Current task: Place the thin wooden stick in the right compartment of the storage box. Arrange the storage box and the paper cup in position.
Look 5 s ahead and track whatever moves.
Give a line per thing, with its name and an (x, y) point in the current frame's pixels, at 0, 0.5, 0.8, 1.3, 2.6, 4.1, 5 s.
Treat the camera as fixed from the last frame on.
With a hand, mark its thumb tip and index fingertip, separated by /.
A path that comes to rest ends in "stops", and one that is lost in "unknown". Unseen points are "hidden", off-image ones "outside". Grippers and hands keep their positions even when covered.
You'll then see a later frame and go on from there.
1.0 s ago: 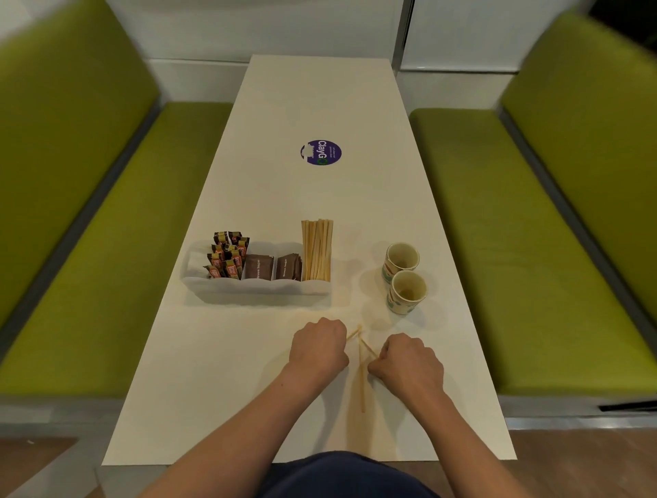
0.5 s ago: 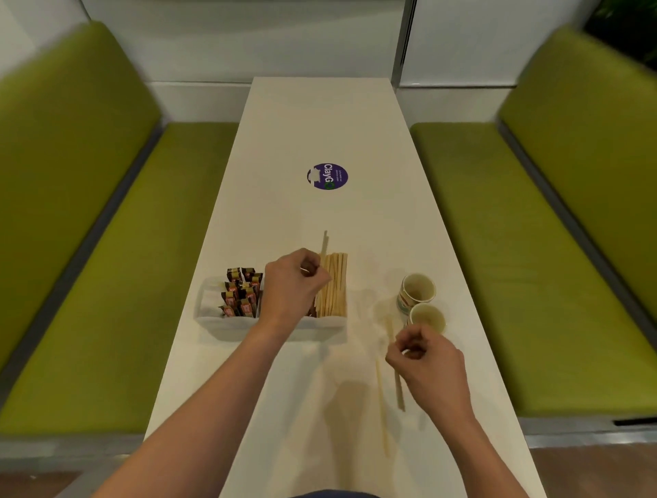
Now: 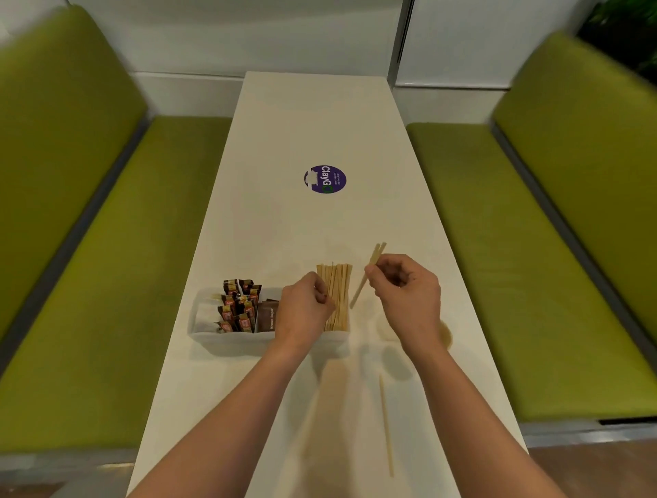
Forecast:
thin wooden stick: (386, 425) (386, 425) (386, 425) (384, 415) (348, 284) hidden hidden
white plastic storage box with sachets and sticks: (269, 325) (269, 325) (269, 325) (269, 325) (269, 325) (270, 306) (268, 233)
left hand: (325, 303)/(325, 296) (317, 307)/(319, 298) (323, 326)/(327, 317) (347, 406)/(341, 381) (298, 332)/(302, 327) (226, 318)/(203, 288) (235, 237)/(208, 222)
right hand: (372, 268)/(373, 265) (341, 293)/(342, 295) (361, 325)/(362, 326) (379, 407)/(386, 399) (352, 284)/(351, 281) (326, 309)/(339, 278) (315, 237)/(326, 216)

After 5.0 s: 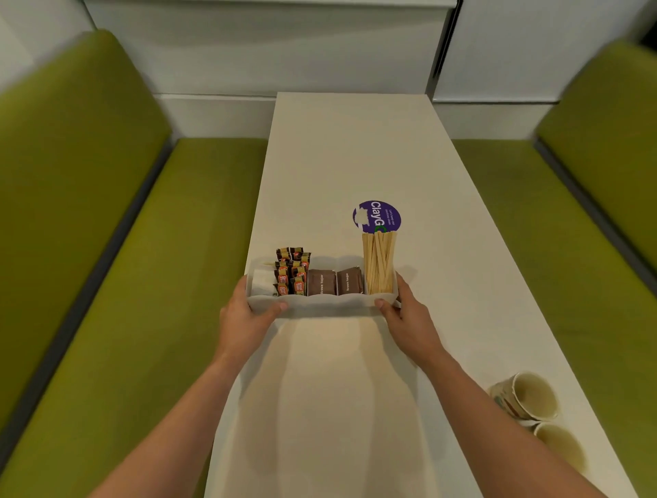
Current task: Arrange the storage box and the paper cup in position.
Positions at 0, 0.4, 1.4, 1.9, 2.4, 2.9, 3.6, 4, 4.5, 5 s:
printed paper cup: (555, 450) (555, 450) (557, 456) (573, 483) (485, 361) (421, 281) stops
printed paper cup: (526, 398) (526, 398) (526, 398) (526, 398) (526, 398) (526, 398) (526, 398) (526, 398) (532, 402) (513, 339)
left hand: (287, 302)/(252, 278) (285, 326)/(242, 292) (581, 496)/(543, 438) outside/(566, 458) (491, 390)/(475, 336) (423, 293)/(415, 267) (430, 291)/(432, 250) (491, 411)/(472, 354) (547, 433)/(506, 371) (527, 362)/(502, 314)
right hand: (380, 299)/(390, 271) (396, 348)/(421, 302) (582, 492)/(583, 437) outside/(582, 459) (492, 389)/(489, 336) (423, 299)/(426, 267) (452, 292)/(468, 241) (614, 407)/(647, 373) (544, 435)/(542, 382) (514, 360)/(515, 318)

